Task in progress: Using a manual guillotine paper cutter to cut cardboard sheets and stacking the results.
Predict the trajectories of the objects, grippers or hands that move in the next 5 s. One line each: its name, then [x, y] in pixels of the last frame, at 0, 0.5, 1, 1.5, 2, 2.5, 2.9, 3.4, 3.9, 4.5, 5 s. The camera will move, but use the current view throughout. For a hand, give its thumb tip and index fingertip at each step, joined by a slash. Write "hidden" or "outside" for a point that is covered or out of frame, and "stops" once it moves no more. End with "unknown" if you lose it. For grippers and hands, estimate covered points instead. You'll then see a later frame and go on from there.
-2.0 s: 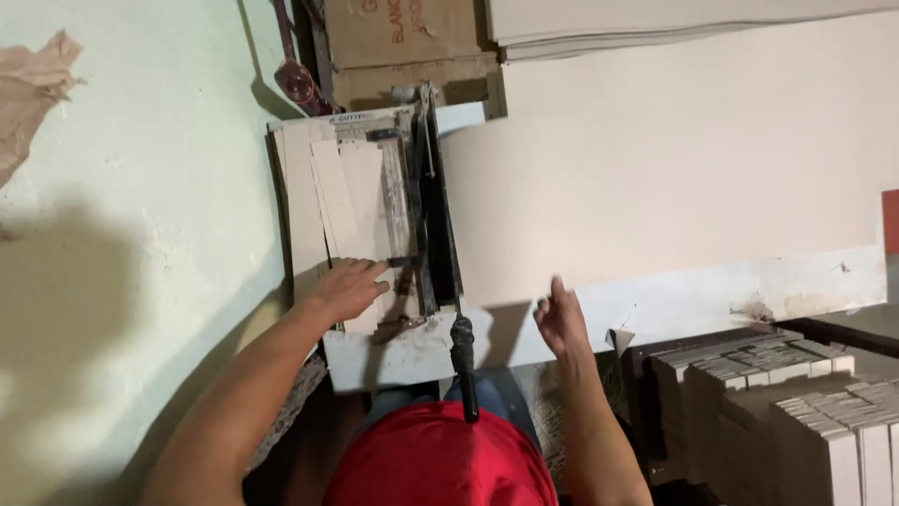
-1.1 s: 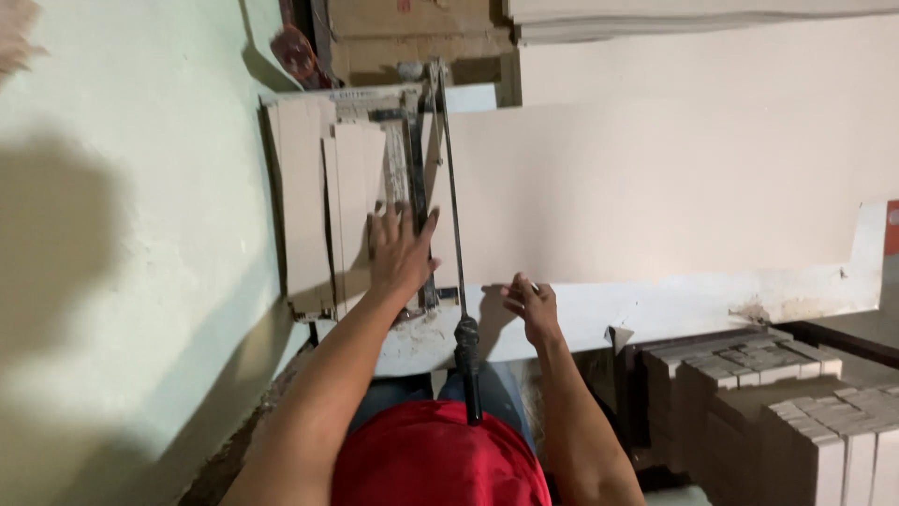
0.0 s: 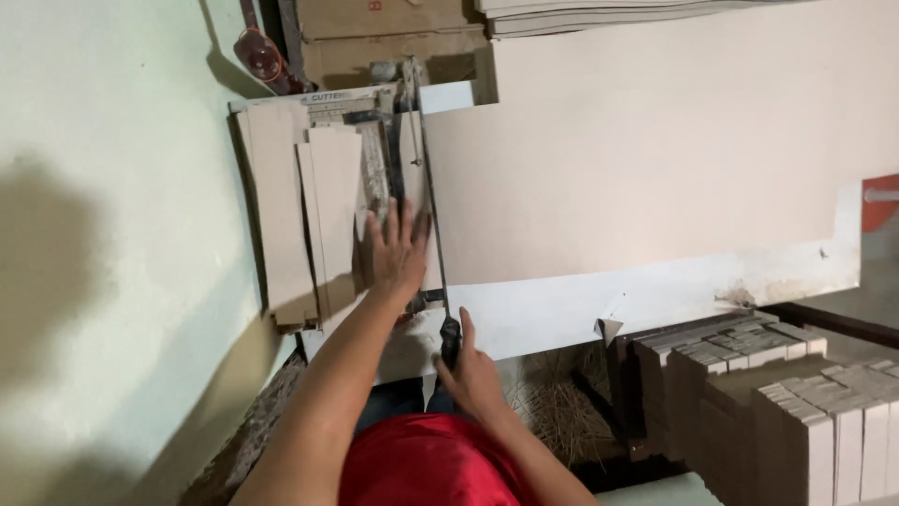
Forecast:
large beige cardboard sheet: [632, 176] [652, 188] [616, 184] [624, 179] [624, 179] [610, 195] [609, 182] [609, 182] [601, 171] [619, 183] [603, 188]
narrow cardboard strip: [416, 190] [335, 223] [333, 218] [333, 218] [333, 218] hidden hidden hidden hidden hidden hidden
narrow cardboard strip: hidden hidden hidden [421, 197] [412, 219] [332, 225] [332, 225] [332, 225] [332, 225] hidden hidden
narrow cardboard strip: hidden hidden hidden hidden hidden hidden hidden [421, 198] [413, 229] [339, 229] [337, 217]
left hand: [431, 268]/[422, 222] [364, 304]/[367, 305] [433, 267]/[416, 207] [421, 267]/[415, 207] [432, 291]/[420, 297] [399, 278]/[404, 251] [423, 272]/[412, 209] [422, 270]/[416, 208] [427, 305]/[414, 316] [378, 287]/[376, 279] [433, 268]/[415, 214]
right hand: [438, 360]/[462, 311] [547, 269]/[546, 283] [504, 270]/[498, 288] [446, 352]/[458, 308] [511, 299]/[504, 304] [510, 286]/[508, 295] [470, 290]/[475, 294] [447, 352]/[460, 311] [443, 227]/[436, 228] [560, 263]/[563, 273] [519, 274]/[513, 287]

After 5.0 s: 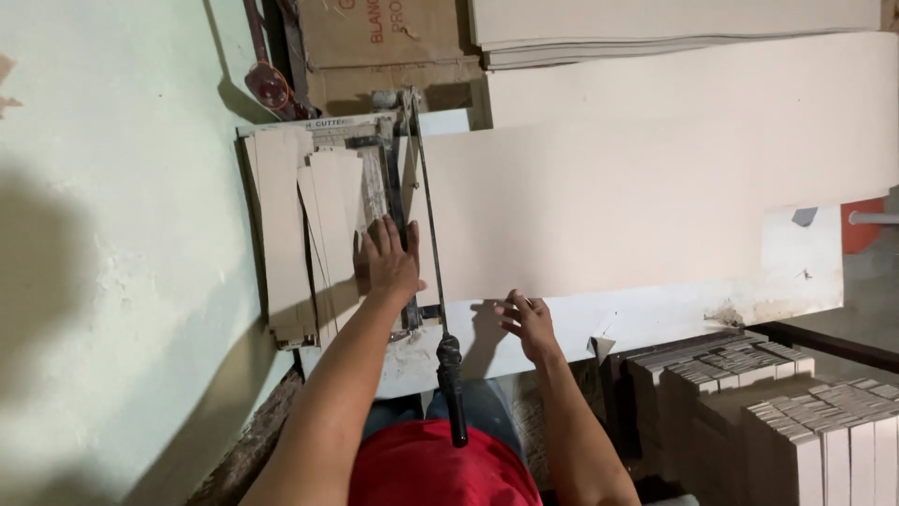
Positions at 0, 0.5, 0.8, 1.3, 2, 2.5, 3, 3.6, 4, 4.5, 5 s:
large beige cardboard sheet: [590, 205] [596, 206] [596, 206] [600, 223] [565, 205] [580, 202] [580, 202] [562, 208] [569, 200] [569, 200] [585, 206]
guillotine blade arm with black handle: [448, 351] [442, 334] [453, 354] [450, 349] [450, 349] [440, 335] [453, 350] [453, 350] [452, 349] [448, 333] [449, 349]
narrow cardboard strip: hidden [419, 213] [419, 213] [311, 231] [303, 218] stops
narrow cardboard strip: hidden hidden hidden hidden hidden [413, 216] [407, 231] [337, 228] [337, 228] [337, 228] hidden
narrow cardboard strip: hidden hidden hidden hidden hidden hidden hidden hidden hidden [417, 208] [377, 230]
left hand: [427, 282]/[411, 229] [418, 281]/[408, 220] [422, 267]/[428, 225] [364, 305]/[367, 291] [421, 281]/[411, 223] [413, 282]/[406, 221] [425, 302]/[415, 314] [420, 280]/[413, 226] [408, 280]/[412, 216] [416, 279]/[408, 215] [416, 310]/[416, 312]
right hand: [511, 287]/[505, 300] [441, 354]/[451, 317] [433, 364]/[458, 331] [531, 298]/[531, 307] [499, 289]/[493, 304] [433, 352]/[447, 322] [516, 289]/[536, 294] [514, 288]/[511, 294] [452, 355]/[473, 334] [439, 357]/[454, 326] [543, 279]/[539, 293]

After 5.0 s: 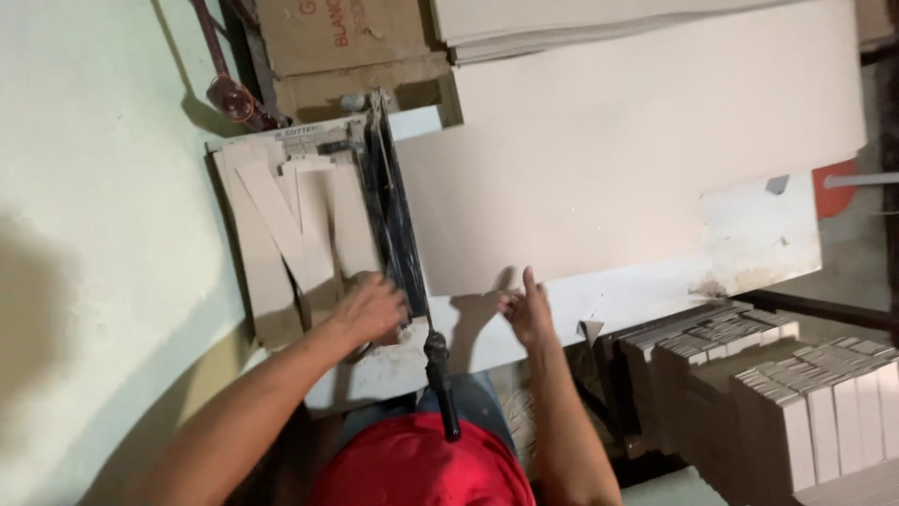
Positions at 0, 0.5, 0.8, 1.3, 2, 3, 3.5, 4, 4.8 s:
large beige cardboard sheet: [556, 200] [528, 203] [531, 200] [531, 200] [531, 200] [533, 223] [531, 202] stops
narrow cardboard strip: [355, 239] [320, 249] [320, 249] [320, 249] [320, 249] hidden hidden hidden hidden
narrow cardboard strip: hidden hidden hidden [394, 218] [394, 218] [324, 250] stops
narrow cardboard strip: hidden hidden hidden hidden hidden hidden hidden [396, 222] [402, 254]
left hand: [401, 315]/[400, 317] [404, 291]/[388, 244] [397, 291]/[385, 234] [400, 293]/[390, 226] [404, 289]/[396, 239] [390, 290]/[387, 276] [392, 272]/[384, 230] [403, 283]/[394, 227] [406, 301]/[397, 277]
right hand: [523, 275]/[521, 288] [491, 284]/[488, 297] [418, 355]/[447, 315] [426, 365]/[439, 326] [424, 376]/[445, 327] [509, 299]/[516, 302] [462, 310]/[461, 315] [426, 364]/[444, 329] [504, 292]/[501, 295]

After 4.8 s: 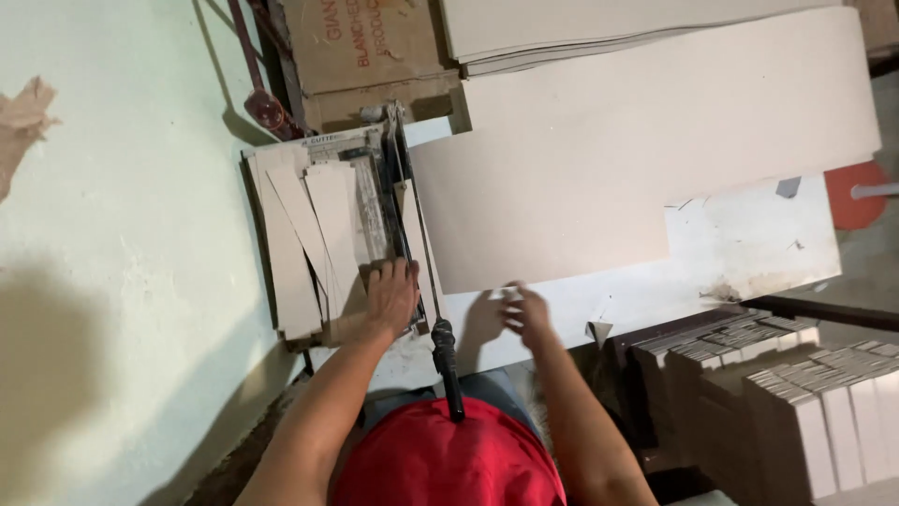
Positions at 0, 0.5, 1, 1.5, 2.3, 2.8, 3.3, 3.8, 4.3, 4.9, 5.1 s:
large beige cardboard sheet: [541, 201] [541, 201] [541, 201] [541, 201] [569, 198] [588, 195] [555, 235] [548, 224] [520, 198] stops
narrow cardboard strip: [416, 250] [424, 293] [400, 283] [354, 262] [338, 246] stops
left hand: [418, 294]/[410, 272] [410, 313]/[406, 299] [390, 304]/[395, 302] [346, 286]/[344, 275] [307, 276]/[290, 262] [361, 363]/[352, 351] [371, 312]/[367, 295] [384, 312]/[385, 294] [412, 272]/[403, 227] stops
right hand: [513, 289]/[511, 293] [432, 366]/[436, 366] [437, 374]/[436, 375] [561, 283]/[552, 290] unknown

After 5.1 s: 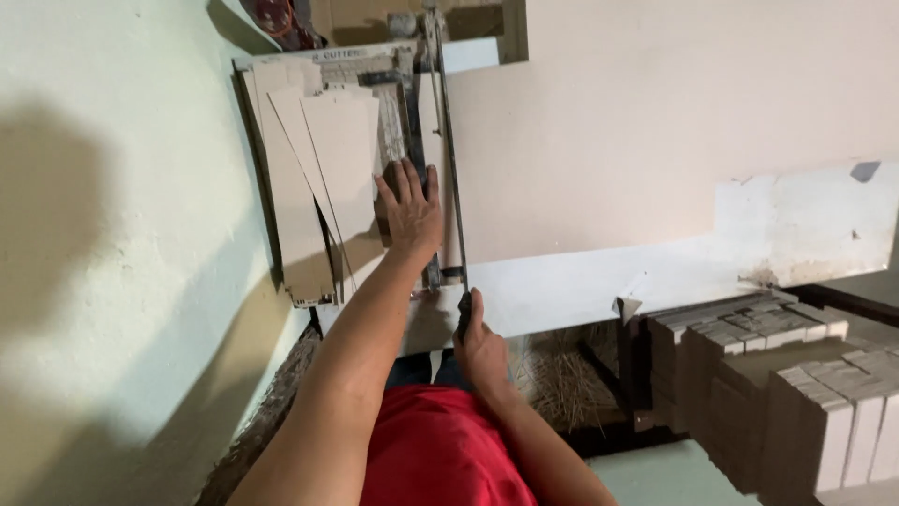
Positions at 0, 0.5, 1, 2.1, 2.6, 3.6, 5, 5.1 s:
large beige cardboard sheet: [580, 155] [580, 155] [581, 169] [582, 140] [586, 146] [554, 148] [544, 157] [540, 158]
narrow cardboard strip: [438, 166] [438, 182] [358, 178] [358, 178] hidden hidden hidden hidden
narrow cardboard strip: hidden hidden hidden [443, 156] [356, 185] [351, 175] hidden hidden
left hand: [433, 230]/[429, 165] [449, 260]/[442, 263] [421, 246]/[419, 222] [433, 189]/[410, 178] [398, 252]/[395, 258] [437, 235]/[432, 172] [435, 248]/[438, 197] [445, 245]/[437, 180]
right hand: [464, 332]/[479, 287] [507, 296]/[510, 281] [547, 257]/[548, 267] [466, 343]/[489, 295] [468, 258]/[461, 234] [506, 261]/[504, 269] [528, 250]/[525, 251] [525, 247]/[519, 254]

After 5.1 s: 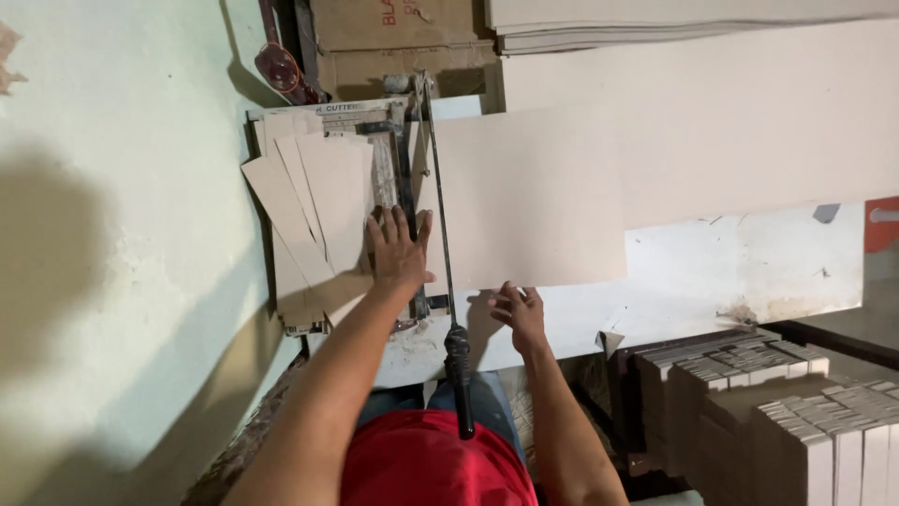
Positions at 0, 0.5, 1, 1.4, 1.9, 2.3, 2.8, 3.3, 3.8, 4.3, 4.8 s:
large beige cardboard sheet: [518, 198] [529, 194] [529, 194] [535, 192] [506, 199] [518, 193] [518, 193] [521, 194] [499, 196] [509, 197] [509, 197]
guillotine blade arm with black handle: [457, 342] [451, 328] [454, 336] [457, 338] [457, 338] [452, 334] [452, 322] [455, 337] [455, 337] [452, 334] [457, 341]
narrow cardboard strip: hidden [426, 201] [426, 201] [372, 219] [306, 235] [306, 235] [306, 235] [306, 235] hidden hidden hidden
narrow cardboard strip: hidden hidden hidden hidden hidden hidden [426, 198] [410, 224] [311, 225] stops
narrow cardboard strip: hidden hidden hidden hidden hidden hidden hidden hidden hidden [425, 200] [421, 221]
left hand: [431, 276]/[425, 217] [418, 265]/[423, 209] [429, 263]/[433, 216] [394, 308]/[392, 303] [433, 276]/[425, 212] [428, 276]/[422, 207] [428, 276]/[422, 206] [429, 303]/[419, 307] [432, 284]/[426, 218] [428, 282]/[422, 209] [428, 273]/[442, 273]
right hand: [507, 279]/[503, 286] [446, 357]/[462, 316] [442, 361]/[469, 315] [536, 275]/[543, 287] [503, 281]/[497, 287] [432, 352]/[460, 315] [446, 346]/[460, 312] [515, 282]/[529, 288] [500, 279]/[496, 284] [446, 363]/[465, 318] [489, 319]/[488, 317]

